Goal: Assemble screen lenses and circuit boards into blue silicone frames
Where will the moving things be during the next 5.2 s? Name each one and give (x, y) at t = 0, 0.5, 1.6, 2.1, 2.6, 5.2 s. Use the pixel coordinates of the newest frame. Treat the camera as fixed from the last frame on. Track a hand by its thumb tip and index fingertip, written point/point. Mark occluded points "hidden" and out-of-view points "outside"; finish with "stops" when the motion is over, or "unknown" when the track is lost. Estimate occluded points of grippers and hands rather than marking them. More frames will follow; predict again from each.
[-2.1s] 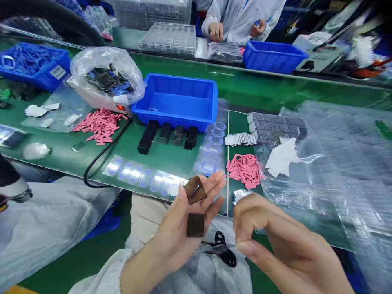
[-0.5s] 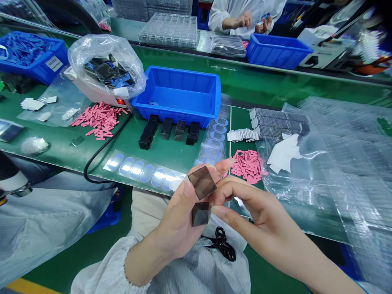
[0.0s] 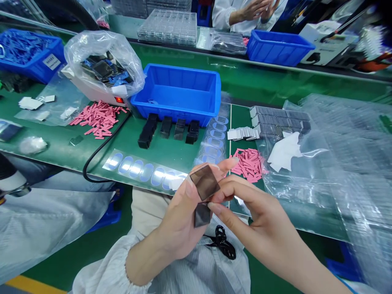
dark square polarizer film: (205, 182) (199, 200) (165, 183) (103, 59) hidden hidden
dark square polarizer film: (203, 215) (199, 226) hidden hidden hidden hidden
left hand: (188, 174)/(218, 170) (182, 195)/(213, 188) unknown
right hand: (214, 201)/(216, 209) (192, 227)/(206, 219) (166, 186)/(162, 188) (105, 65)/(95, 60) (129, 77)/(135, 75) unknown

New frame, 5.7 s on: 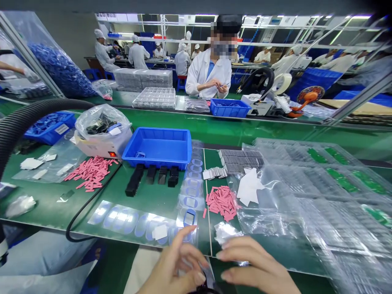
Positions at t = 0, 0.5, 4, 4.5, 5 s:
blue silicone frame with screen: (189, 218) (189, 215) (196, 227) (196, 227) (202, 233)
left hand: (201, 273)/(200, 229) (191, 214)/(190, 207) unknown
right hand: outside/(224, 276) (275, 261)/(258, 235) unknown

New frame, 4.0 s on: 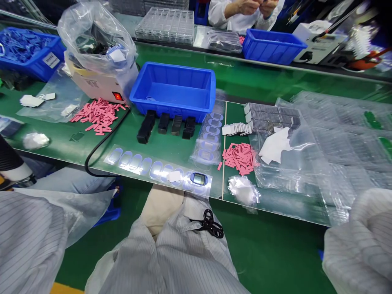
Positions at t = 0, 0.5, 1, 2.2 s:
blue silicone frame with screen: (198, 179) (198, 179) (204, 184) (165, 208)

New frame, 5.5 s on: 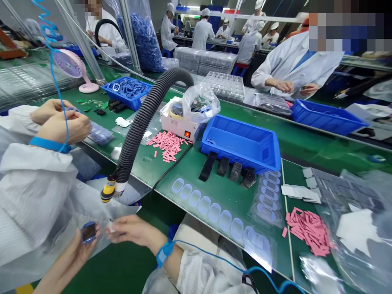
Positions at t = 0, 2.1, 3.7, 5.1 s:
blue silicone frame with screen: (89, 233) outside outside (248, 237)
white backing plate: (111, 226) outside outside hidden
left hand: (95, 231)/(95, 221) outside/(312, 280) (313, 286)/(313, 278) (246, 229)/(248, 226)

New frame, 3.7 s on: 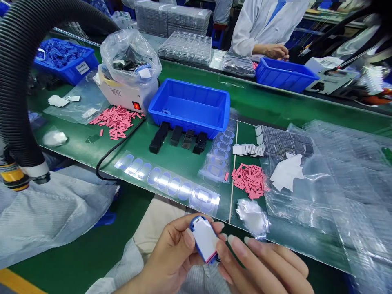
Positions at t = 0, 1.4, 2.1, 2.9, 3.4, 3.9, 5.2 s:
blue silicone frame with screen: (205, 239) (175, 198) (208, 189) (194, 195) (197, 210) (88, 248) (67, 205)
blue-rimmed oval screen lens: hidden hidden hidden (273, 213) (199, 204) (147, 198) (93, 214)
left hand: (194, 227)/(209, 220) (172, 191)/(180, 188) (206, 181)/(214, 182) (188, 188)/(197, 185) (184, 200)/(198, 192) (80, 235)/(99, 223) (68, 206)/(72, 198)
right hand: (223, 255)/(215, 253) (202, 217)/(201, 199) (219, 202)/(219, 189) (251, 216)/(244, 203) (189, 235)/(186, 211) (133, 201)/(122, 201) (93, 209)/(88, 214)

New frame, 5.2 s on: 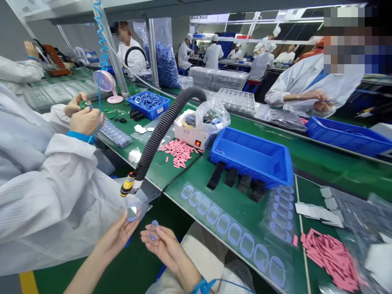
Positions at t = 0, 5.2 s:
blue silicone frame with screen: (132, 212) outside
left hand: (134, 214)/(136, 207) outside
right hand: (158, 226)/(147, 229) outside

